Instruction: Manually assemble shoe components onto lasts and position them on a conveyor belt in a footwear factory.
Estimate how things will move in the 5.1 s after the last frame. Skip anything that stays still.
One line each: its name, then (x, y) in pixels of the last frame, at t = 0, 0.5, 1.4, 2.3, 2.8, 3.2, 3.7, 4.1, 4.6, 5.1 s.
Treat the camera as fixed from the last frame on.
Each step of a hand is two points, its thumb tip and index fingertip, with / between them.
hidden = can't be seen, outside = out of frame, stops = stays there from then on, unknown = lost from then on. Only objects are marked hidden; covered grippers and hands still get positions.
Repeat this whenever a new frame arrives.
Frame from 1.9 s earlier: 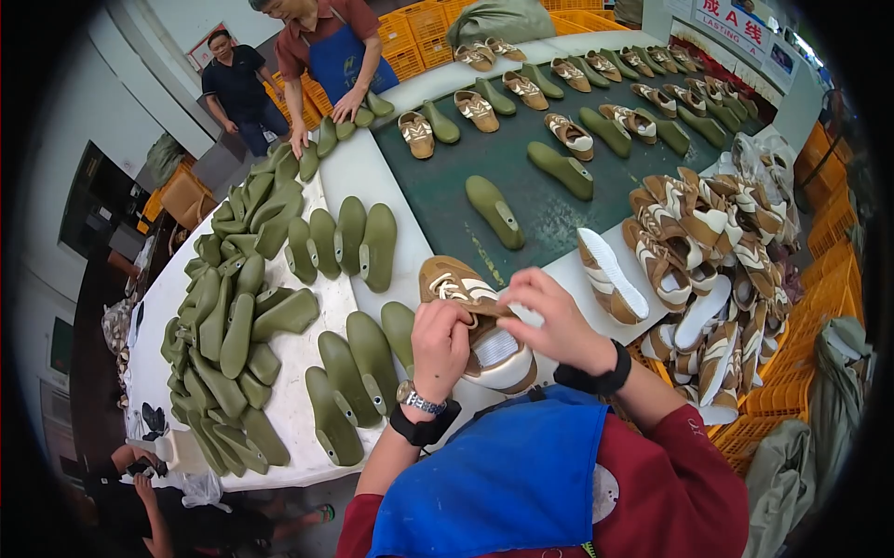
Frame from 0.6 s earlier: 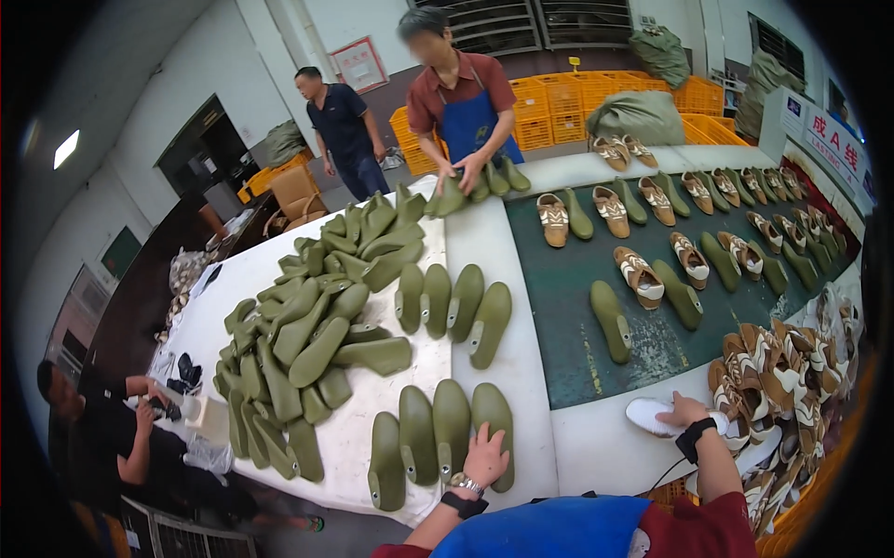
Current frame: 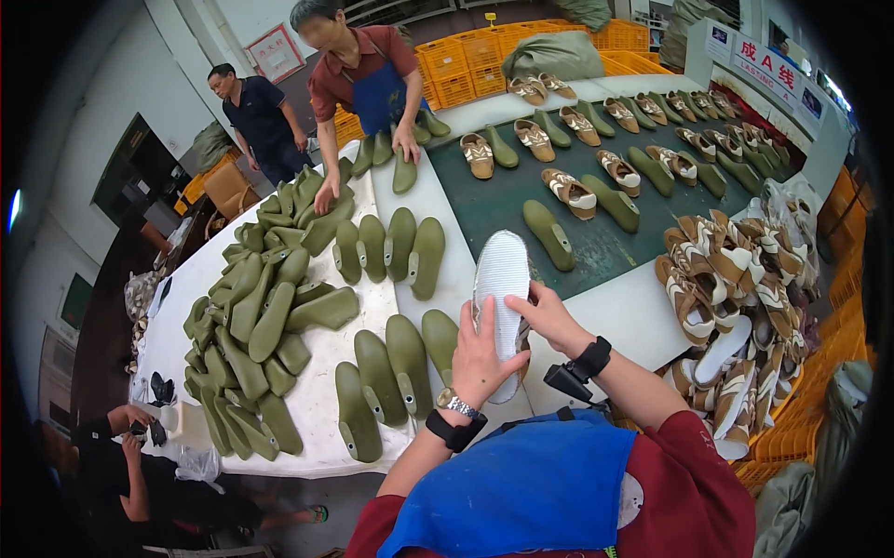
brown and white sneaker upper: (501, 310) (498, 322) (485, 309) (515, 308) (501, 231) (517, 192) (527, 198) stops
green plastic shoe last: (443, 346) (443, 346) (443, 346) (443, 346) (443, 346) (443, 346) (443, 346) (492, 334) (507, 271) (497, 270)
left hand: (523, 356)/(485, 299) (493, 350)/(474, 303) (465, 326)/(461, 311) (484, 332)/(490, 330) (482, 306)/(479, 274) (462, 397)/(449, 367) (480, 391)/(459, 364) (469, 373)/(457, 349) (425, 383)/(408, 365) (428, 386)/(411, 370)
right hand: (506, 300)/(507, 289) (505, 335)/(502, 295) (504, 319)/(488, 312) (532, 298)/(540, 290) (521, 292)/(519, 275) (526, 232)/(526, 223) (495, 404)/(480, 371) (522, 355)/(525, 333) (533, 276)/(540, 259) (528, 304)/(537, 280)

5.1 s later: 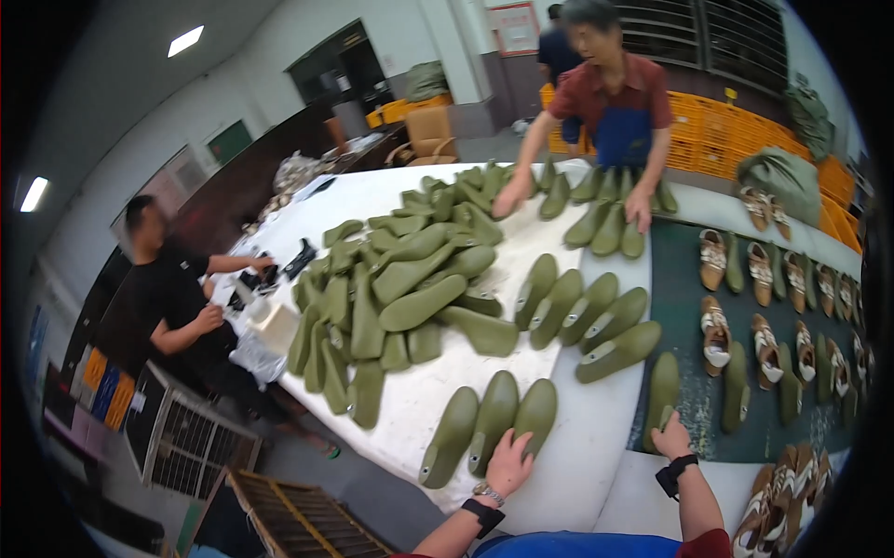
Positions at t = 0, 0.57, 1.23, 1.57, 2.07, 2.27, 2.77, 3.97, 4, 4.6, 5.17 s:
brown and white sneaker upper: hidden (758, 500) (753, 504) (742, 501) (632, 493) (611, 481) (636, 461) (640, 475) (638, 481) (658, 481) (647, 489)
green plastic shoe last: (662, 399) (690, 415) stops
left hand: (531, 452)/(529, 430) (524, 447)/(523, 425) (519, 442)/(521, 420) (516, 435)/(518, 414) (608, 485)/(605, 442) (613, 493)/(605, 436) (608, 466)/(607, 412) (626, 466)/(648, 460) (627, 469)/(648, 466) (638, 478)/(650, 465) (625, 492)/(640, 469)
right hand: (655, 430)/(675, 413) (741, 503)/(762, 485) (741, 526)/(755, 512) (722, 516)/(735, 502) (615, 517)/(632, 513) (576, 533)/(586, 520) (642, 478)/(661, 446) (651, 476)/(651, 470) (653, 476)/(654, 471) (656, 476)/(673, 469) (650, 483)/(660, 473)

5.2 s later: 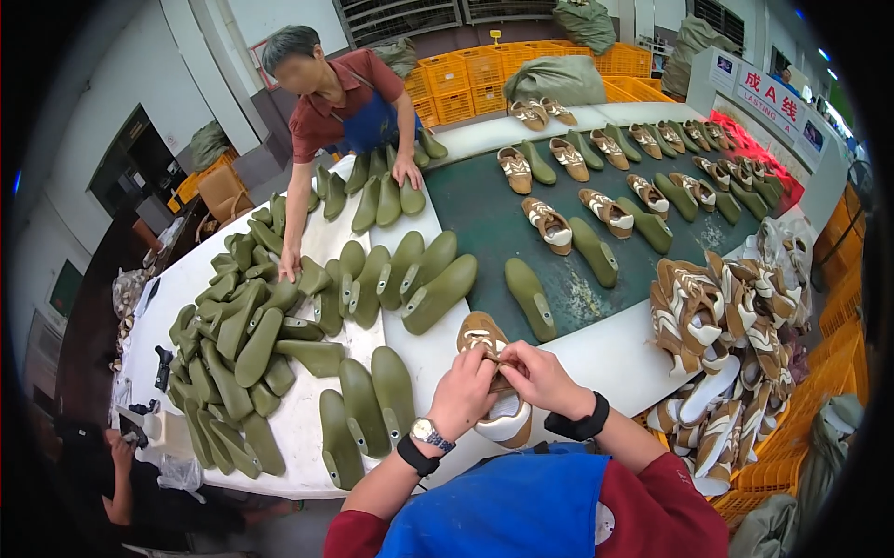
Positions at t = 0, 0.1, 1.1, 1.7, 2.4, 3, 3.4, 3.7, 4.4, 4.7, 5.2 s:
brown and white sneaker upper: (493, 377) (492, 367) (462, 230) (457, 256) stops
green plastic shoe last: (394, 393) (394, 393) (394, 393) (394, 393) (463, 397) (484, 378) stops
green plastic shoe last: (363, 407) (363, 407) (363, 407) (363, 407) (429, 382) (448, 364) stops
green plastic shoe last: (339, 438) (339, 438) (339, 438) (337, 435) (411, 413) (418, 393) stops
left hand: (497, 394)/(488, 368) (482, 379)/(474, 360) (410, 438)/(392, 414) (352, 435)/(322, 433) (432, 423)/(398, 414) (455, 402)/(446, 385) (459, 406)/(454, 398) stops
right hand: (504, 372)/(505, 359) (499, 386)/(495, 364) (483, 276)/(479, 269) (438, 404)/(424, 390) (455, 427)/(439, 386) (480, 421)/(459, 381) (483, 422)/(463, 383) (488, 422)/(466, 382) (492, 421)/(466, 384) unknown

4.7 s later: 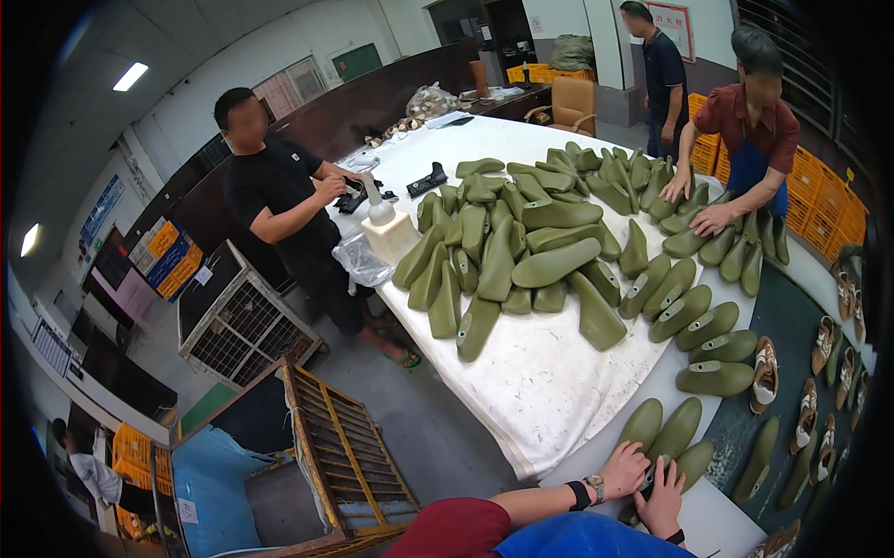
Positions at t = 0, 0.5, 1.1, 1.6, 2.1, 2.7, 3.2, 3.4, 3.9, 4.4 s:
left hand: (641, 472)/(645, 463) (642, 471)/(645, 463) (637, 471)/(640, 462) (629, 474)/(632, 466) (642, 471)/(641, 466) (650, 464)/(649, 458) (651, 464)/(649, 460) (650, 462)/(649, 457) (705, 463)/(734, 448) unknown

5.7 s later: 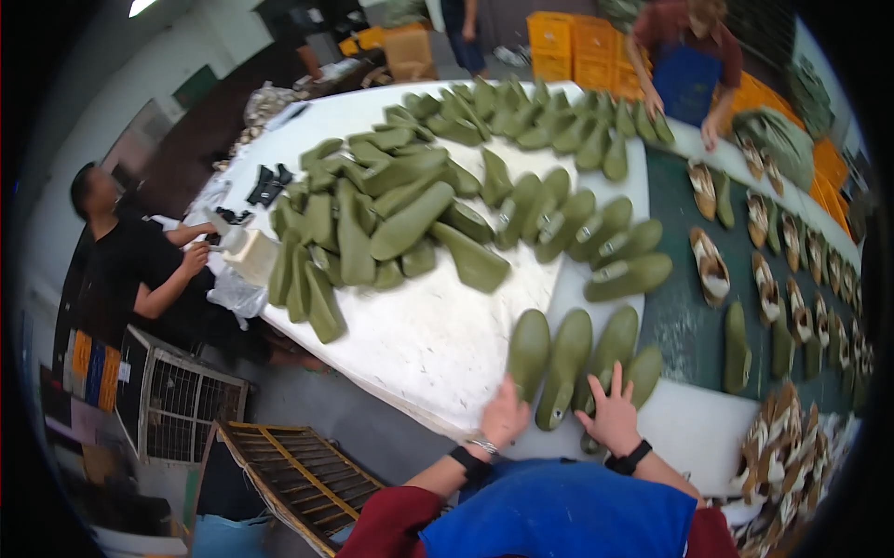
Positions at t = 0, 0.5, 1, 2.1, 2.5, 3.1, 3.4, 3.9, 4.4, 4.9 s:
green plastic shoe last: (631, 389) (631, 389) (631, 389) (631, 389) (631, 389) (631, 389) (631, 389) (631, 389) (648, 406) (703, 309)
green plastic shoe last: (525, 360) (548, 348) stops
green plastic shoe last: (472, 258) (472, 258) (472, 258) (472, 258) (472, 258) (483, 264) (481, 268) (513, 329) (515, 338) (515, 338)
left hand: (525, 405)/(506, 376) (561, 379)/(543, 352) (561, 366)/(549, 342) (558, 367)/(545, 342) (555, 369)/(544, 343) (497, 256)/(456, 251) (495, 262)/(456, 256) (521, 350)/(516, 327) (552, 365)/(546, 337) (573, 382)/(570, 358)
right hand: (581, 417)/(593, 380) (591, 413)/(608, 378) (592, 413)/(609, 378) (589, 417)/(605, 383) (585, 413)/(601, 384) (585, 420)/(601, 391) (582, 420)/(597, 391) (580, 407)/(596, 380) (627, 434)/(652, 407) (697, 322)/(708, 311)

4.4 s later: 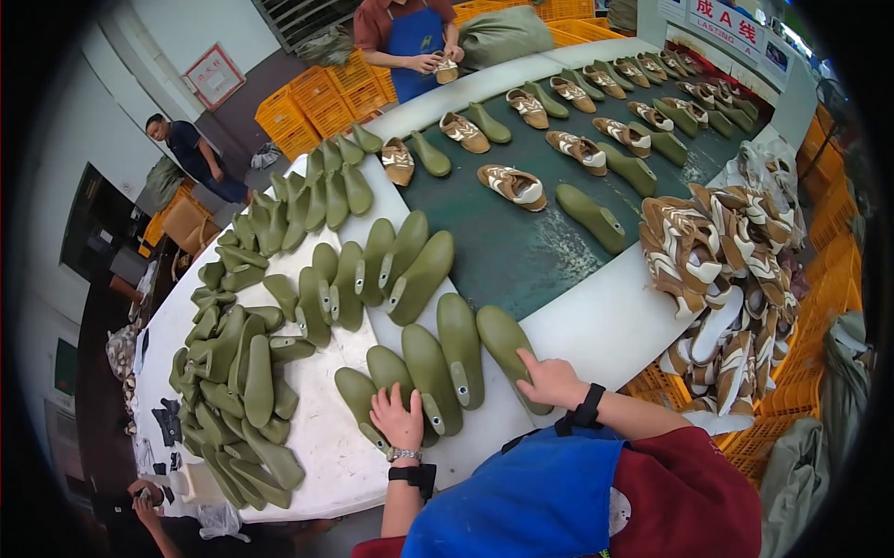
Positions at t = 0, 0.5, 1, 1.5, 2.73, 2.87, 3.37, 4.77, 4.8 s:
brown and white sneaker upper: hidden hidden hidden (685, 265) (571, 375) (589, 391) (592, 386) (627, 286) (618, 287)
green plastic shoe last: (511, 356) (498, 241) (499, 256) (506, 239) stops
left hand: (417, 396)/(392, 382) (440, 394)/(422, 381) (438, 398)/(424, 386) (426, 383)/(414, 370) (558, 383)/(561, 357) (578, 386)/(581, 370) (581, 382)/(590, 354) (635, 324)/(636, 308) (634, 326)/(632, 313)
right hand: (523, 386)/(524, 348) (502, 252)/(505, 234) (517, 295)/(508, 261) (696, 275)/(696, 269) (564, 393)/(572, 380) (581, 405)/(589, 391) (601, 402)/(611, 386) (646, 321)/(644, 304) (643, 322)/(641, 305)

